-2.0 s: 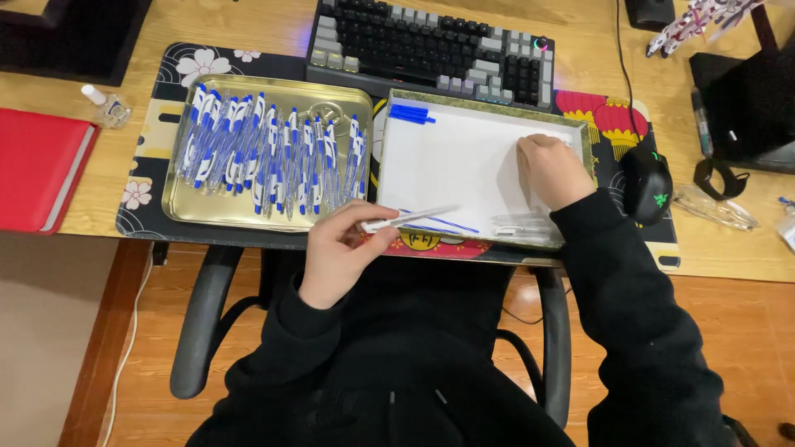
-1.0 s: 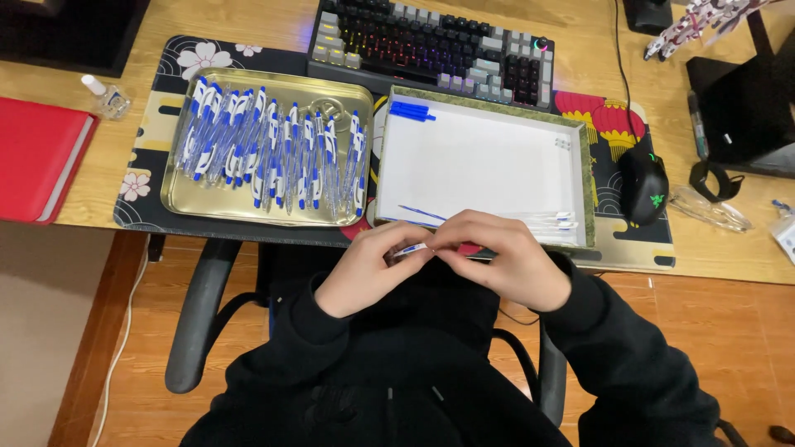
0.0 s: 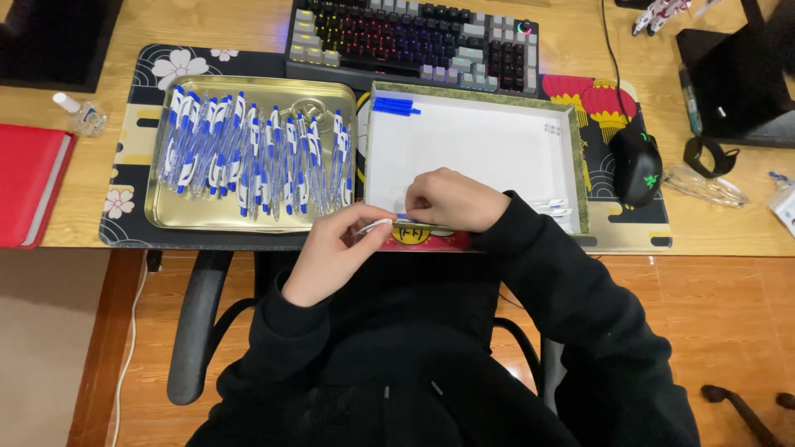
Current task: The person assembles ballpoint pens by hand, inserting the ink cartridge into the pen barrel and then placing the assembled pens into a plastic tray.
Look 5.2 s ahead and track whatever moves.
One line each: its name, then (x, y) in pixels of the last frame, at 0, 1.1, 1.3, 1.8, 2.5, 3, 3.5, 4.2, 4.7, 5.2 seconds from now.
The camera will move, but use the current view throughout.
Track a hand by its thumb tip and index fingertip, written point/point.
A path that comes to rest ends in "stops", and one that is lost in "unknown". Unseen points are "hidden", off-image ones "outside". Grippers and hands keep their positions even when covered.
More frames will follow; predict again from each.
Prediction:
clear pen barrel with white clip: (370, 227) (361, 225) (359, 223) (364, 225) (366, 223) (358, 226) (363, 228) (358, 227) (374, 233) (377, 243)
blue ink cartridge: (407, 216) (428, 164) (423, 176) (394, 220) (395, 213) hidden hidden hidden hidden hidden
blue pen plunger: hidden hidden hidden hidden hidden hidden hidden (412, 150) (419, 185) (430, 236)
right hand: (409, 217)/(414, 215) (432, 155)/(417, 112) (421, 167)/(413, 121) (402, 218)/(391, 216) (370, 171)/(375, 164) (404, 127)/(404, 122) (404, 124)/(402, 118) (424, 160)/(422, 152) (431, 210)/(410, 207) (412, 246)/(406, 238)

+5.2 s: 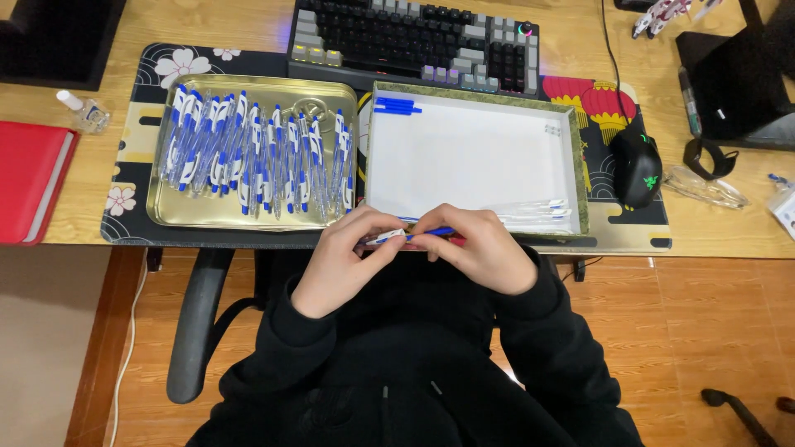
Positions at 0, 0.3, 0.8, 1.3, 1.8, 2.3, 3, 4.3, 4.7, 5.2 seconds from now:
clear pen barrel with white clip: (381, 238) (379, 240) (383, 240) (376, 235) (378, 241) (377, 237) (341, 246) hidden hidden hidden
clear pen barrel with white clip: hidden hidden hidden hidden hidden hidden hidden hidden (517, 187) (424, 211)
blue pen plunger: (434, 232) (432, 230) (433, 229) (410, 224) (409, 234) (399, 226) hidden hidden hidden hidden
left hand: (399, 237)/(405, 226) (401, 240)/(406, 228) (404, 242)/(408, 230) (398, 234)/(400, 226) (402, 239)/(410, 229) (400, 237)/(403, 223) (307, 195)/(327, 236) (292, 205)/(274, 174) (339, 204)/(336, 182) (407, 239)/(416, 212)
right hand: (416, 242)/(410, 234) (414, 236)/(414, 230) (411, 237)/(411, 231) (429, 223)/(416, 214) (419, 239)/(419, 230) (433, 229)/(418, 208) (418, 267)/(401, 269) (497, 196)/(493, 191) (518, 189)/(516, 183) (469, 195)/(459, 167)

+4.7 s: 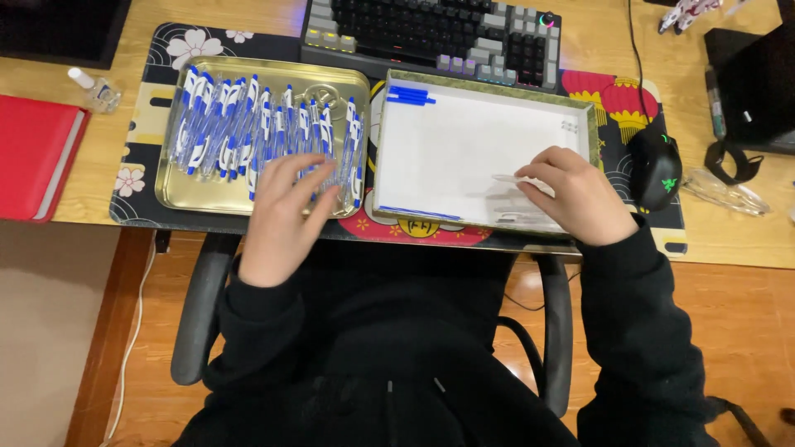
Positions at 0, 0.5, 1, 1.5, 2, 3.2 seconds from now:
clear pen barrel with white clip: (522, 181) (423, 201) (420, 199) (409, 205) (406, 236) (402, 232)
left hand: (336, 191)/(334, 168) (404, 229)/(414, 203) (397, 224)/(410, 200) (391, 227)/(385, 208) (423, 243)/(430, 226) (420, 238)/(430, 218)
right hand: (522, 183)/(521, 176) (471, 186)/(462, 157) (551, 142)/(562, 139) (558, 142)/(551, 139) (465, 206)/(462, 194) (437, 231)/(433, 225)

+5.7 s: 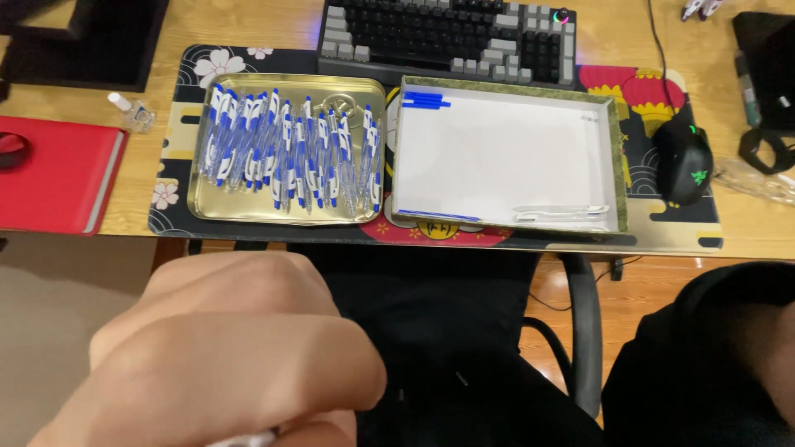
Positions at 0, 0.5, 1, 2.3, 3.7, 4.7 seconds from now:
clear pen barrel with white clip: (246, 440) (217, 438) hidden (278, 370) (429, 251) (423, 241)
blue ink cartridge: (440, 216) (440, 216) (440, 216) (436, 213) (511, 242) (473, 229)
left hand: (78, 286)/(102, 289) (61, 244)/(142, 214) (363, 204)/(375, 158) (374, 296)/(392, 233) (457, 252)/(460, 243) (445, 241)/(448, 226)

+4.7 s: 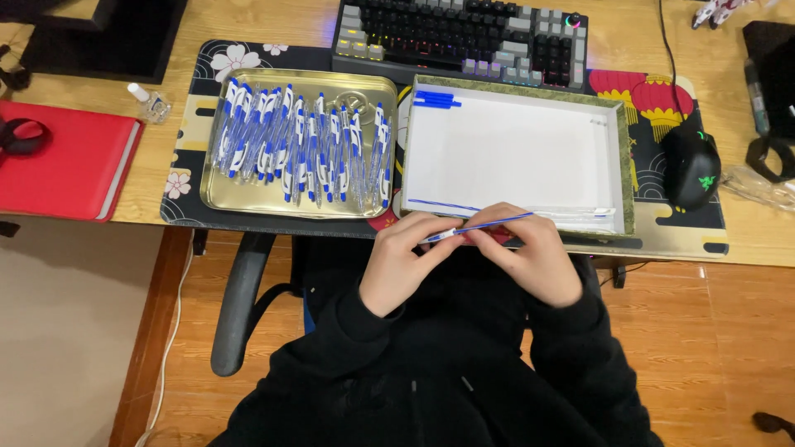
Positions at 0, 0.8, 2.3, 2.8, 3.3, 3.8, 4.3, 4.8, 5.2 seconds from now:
clear pen barrel with white clip: (437, 237) (424, 229) (416, 222) (413, 227) (418, 217) hidden hidden hidden hidden
clear pen barrel with white clip: hidden hidden hidden hidden hidden hidden (568, 213) (558, 201) (466, 226)
blue pen plunger: hidden (428, 107) (440, 210) (434, 216) hidden hidden hidden hidden hidden
left hand: (460, 238)/(463, 223) (446, 227)/(454, 213) (432, 220)/(442, 212) (431, 222)/(439, 213) (427, 214)/(432, 195) (299, 148)/(294, 123) (335, 147)/(337, 143) (392, 188)/(396, 175) (462, 238)/(468, 213)
right hand: (471, 233)/(469, 226) (437, 138)/(434, 111) (454, 202)/(443, 194) (444, 214)/(440, 207) (445, 225)/(426, 206) (494, 227)/(479, 192) (595, 164)/(586, 158) (562, 200)/(562, 196) (485, 227)/(473, 221)

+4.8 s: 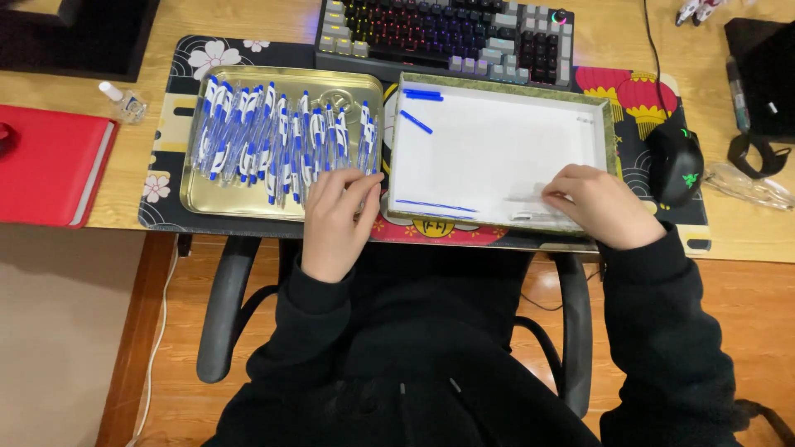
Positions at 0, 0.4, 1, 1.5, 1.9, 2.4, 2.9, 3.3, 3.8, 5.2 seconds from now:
clear pen barrel with white clip: (544, 200) (451, 228) (419, 219) (438, 199) (442, 232) (441, 231) (441, 232) (440, 234) (439, 236) (430, 221)
small metal spring: hidden hidden hidden hidden (493, 182) (472, 223) hidden hidden hidden hidden
left hand: (376, 190)/(380, 177) (447, 240)/(453, 215) (396, 216)/(401, 207) (418, 241)/(419, 176) (436, 245)/(452, 222) (439, 247)/(442, 225) (440, 245)/(443, 227) (439, 244)/(442, 226) (441, 246)/(444, 228) (432, 237)/(432, 216)
right hand: (547, 199)/(547, 195) (470, 230)/(458, 223) (561, 131)/(570, 120) (576, 135)/(575, 130) (503, 182)/(492, 171) (483, 225)/(472, 219) (484, 227)/(471, 224) (480, 229)/(472, 224) (478, 230)/(472, 226) (457, 214)/(471, 212)

